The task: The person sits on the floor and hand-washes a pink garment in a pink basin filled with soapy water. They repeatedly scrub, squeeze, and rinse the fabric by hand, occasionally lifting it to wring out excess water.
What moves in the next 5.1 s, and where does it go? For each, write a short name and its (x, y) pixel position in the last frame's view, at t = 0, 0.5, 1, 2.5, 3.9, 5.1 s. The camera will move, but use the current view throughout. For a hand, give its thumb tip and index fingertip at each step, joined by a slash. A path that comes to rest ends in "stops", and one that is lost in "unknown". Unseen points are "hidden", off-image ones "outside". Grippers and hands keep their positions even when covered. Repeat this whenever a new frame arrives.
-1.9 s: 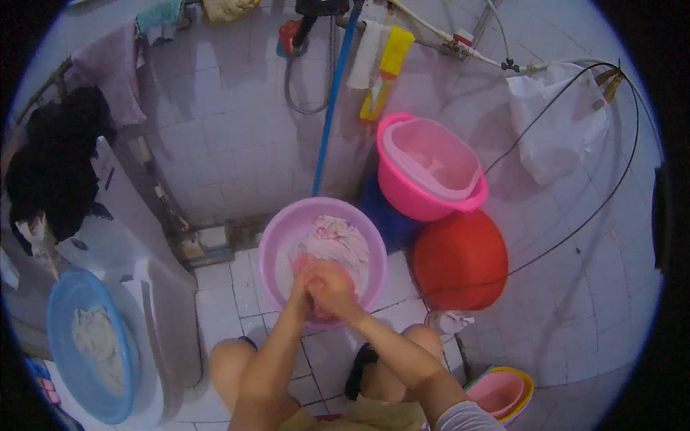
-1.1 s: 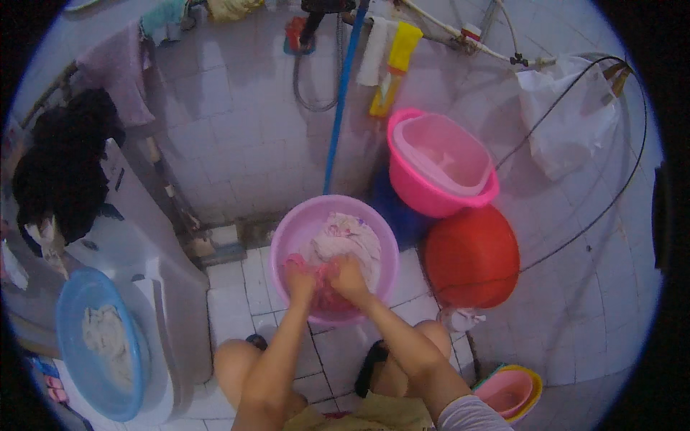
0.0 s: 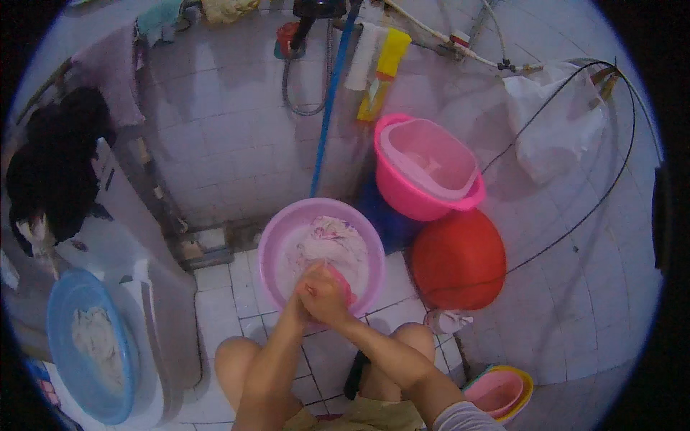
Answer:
bright pink striped garment: (336, 286) (328, 290) (316, 272) (336, 265) (313, 264) (341, 230)
left hand: (319, 260)/(333, 263) (321, 263)/(326, 261) (316, 258)/(325, 262) (303, 229)/(310, 229) (269, 233)/(274, 218) (353, 273)/(339, 229)
right hand: (307, 288)/(305, 282) (336, 249)/(334, 251) (315, 280)/(316, 278) (359, 251)/(352, 239) (344, 275)/(337, 261) (364, 182)/(365, 173)

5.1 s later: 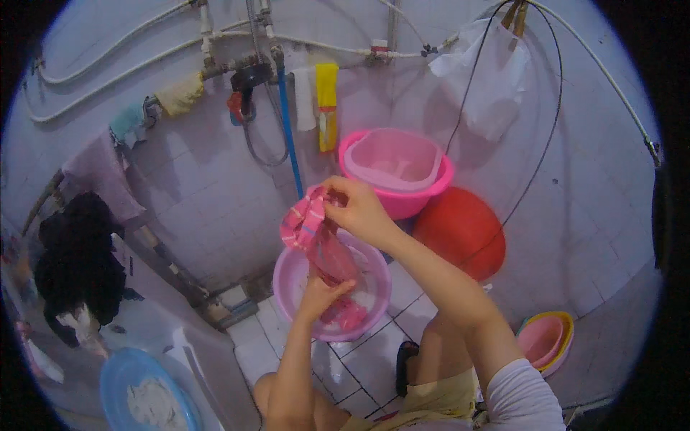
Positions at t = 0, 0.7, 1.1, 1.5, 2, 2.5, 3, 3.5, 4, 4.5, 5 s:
bright pink striped garment: (326, 250) (321, 198) (344, 232) (327, 277) (319, 283) (325, 252) (338, 260) (336, 299) (332, 301) (337, 309) (331, 306)
left hand: (351, 281)/(328, 250) (332, 282)/(330, 268) (315, 281)/(325, 277) (280, 263)/(304, 256) (303, 260)/(319, 257) (332, 280)/(305, 245) (334, 287)/(311, 267) (321, 308)/(321, 284) (332, 295)/(324, 292) (330, 298)/(322, 292) (362, 336)/(353, 328)
right hand: (324, 207)/(324, 199) (336, 101)/(331, 97) (383, 160)/(382, 159) (369, 255)/(371, 256) (330, 284)/(308, 245) (319, 233)/(313, 221) (353, 241)/(346, 227) (350, 304)/(354, 282) (334, 304)/(345, 290) (335, 295)/(339, 286) (375, 267)/(374, 258)

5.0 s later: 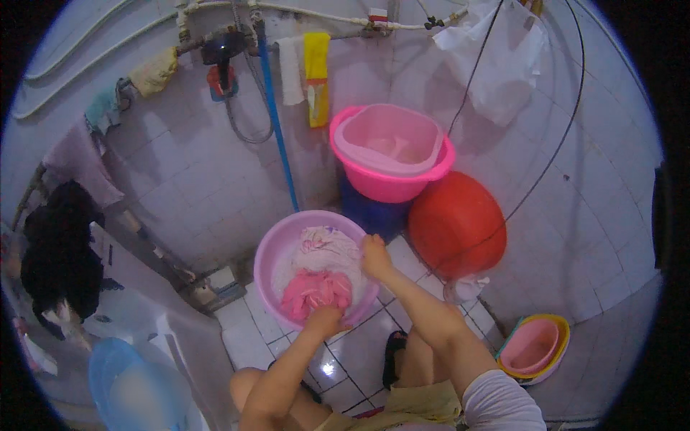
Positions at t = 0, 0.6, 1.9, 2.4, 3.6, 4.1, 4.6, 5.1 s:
bright pink striped garment: (317, 292) (317, 292) (326, 295) (325, 297) (323, 288) (315, 298) (337, 301) (331, 288)
left hand: (349, 327)/(340, 318) (344, 332)/(345, 331) (313, 285)/(297, 277) (315, 285)/(304, 282) (306, 277)/(297, 280) (332, 302)/(322, 291) (319, 288)/(317, 287) (318, 281)/(304, 270)
right hand: (367, 253)/(367, 243) (375, 253)/(380, 244) (337, 288)/(347, 277) (338, 296)/(331, 275) (334, 275)/(336, 261) (336, 315)/(331, 292) (331, 277)/(337, 272) (340, 263)/(339, 262)

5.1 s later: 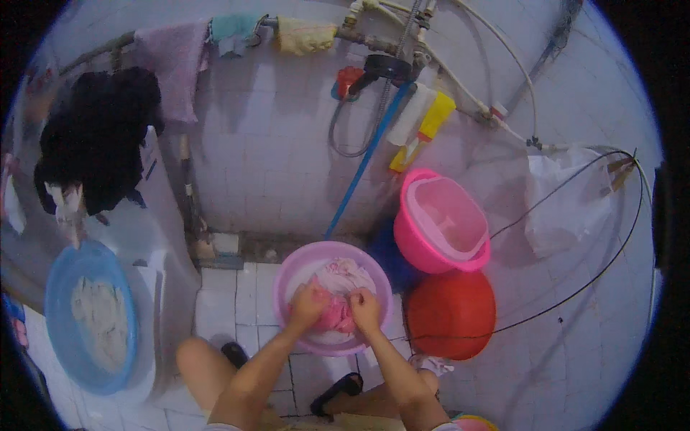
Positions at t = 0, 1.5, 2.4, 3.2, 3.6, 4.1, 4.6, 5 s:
bright pink striped garment: (334, 312) (328, 326) (321, 316) (325, 319) (330, 317) (331, 306) (326, 313) (325, 312)
left hand: (326, 301)/(319, 285) (329, 307)/(327, 293) (313, 295)/(310, 292) (324, 332)/(320, 312) (322, 311)/(316, 306) (319, 283)/(313, 277) (312, 309)/(308, 292) (315, 310)/(314, 296)
right hand: (353, 296)/(352, 295) (331, 337)/(332, 319) (322, 321)/(329, 310) (325, 336)/(328, 312) (326, 319)/(330, 301) (343, 328)/(348, 311) (327, 325)/(332, 297) (318, 319)/(330, 304)

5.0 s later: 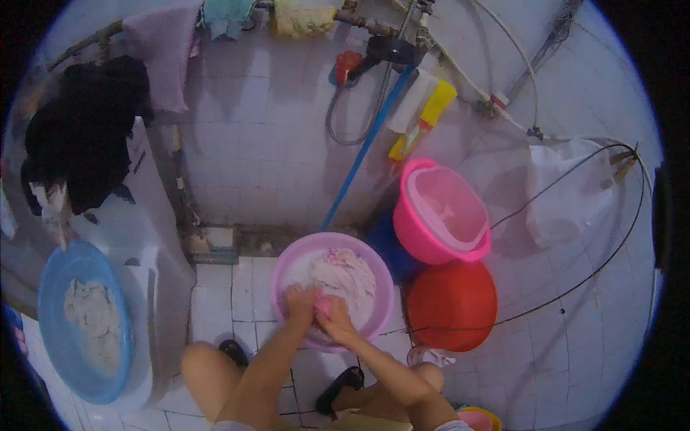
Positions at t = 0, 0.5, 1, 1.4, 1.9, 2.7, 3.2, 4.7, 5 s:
bright pink striped garment: (322, 306) (322, 310) (325, 309) (321, 315) (335, 316) (323, 303) (329, 316) (317, 310) (322, 309)
left hand: (311, 304)/(310, 290) (311, 301)/(306, 296) (319, 321)/(319, 297) (320, 315)/(316, 294) (325, 303)/(329, 292) (315, 293)/(303, 266) (330, 324)/(329, 296) (317, 320)/(314, 294) (320, 303)/(301, 280)
right hand: (316, 314)/(327, 298) (325, 285)/(330, 291) (326, 323)/(327, 307) (319, 320)/(324, 308) (350, 290)/(346, 283) (332, 299)/(329, 293) (325, 308)/(338, 284) (311, 325)/(318, 296) (318, 300)/(324, 287)

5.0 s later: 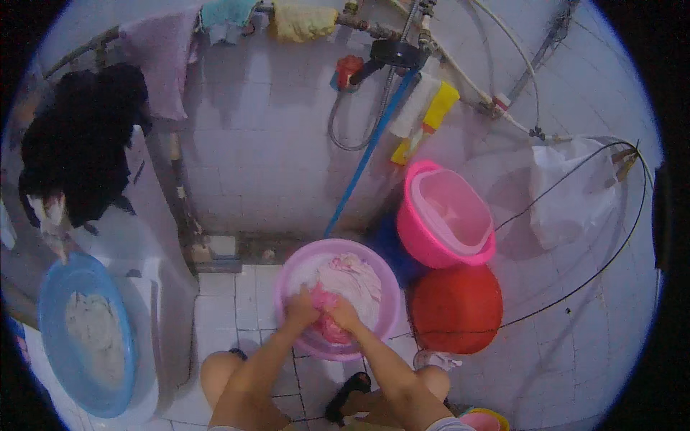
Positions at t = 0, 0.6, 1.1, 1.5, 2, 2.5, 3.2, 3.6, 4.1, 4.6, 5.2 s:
bright pink striped garment: (328, 316) (338, 313) (341, 321) (340, 316) (340, 325) (325, 323) (334, 322) (330, 331) (334, 316) (333, 315) (322, 318)
left hand: (326, 311)/(306, 288) (320, 294)/(318, 295) (343, 308)/(340, 288) (316, 298)/(315, 287) (328, 323)/(323, 299) (318, 313)/(308, 307) (332, 327)/(330, 308) (323, 322)/(315, 309) (319, 291)/(321, 289) (323, 327)/(312, 320) (313, 303)/(312, 294)
right hand: (324, 307)/(329, 293) (357, 316)/(354, 301) (345, 313)/(348, 288) (359, 306)/(361, 286) (340, 327)/(339, 301) (319, 299)/(330, 292) (336, 334)/(338, 308) (320, 313)/(320, 303) (351, 297)/(343, 289) (322, 337)/(317, 314) (323, 294)/(324, 286)

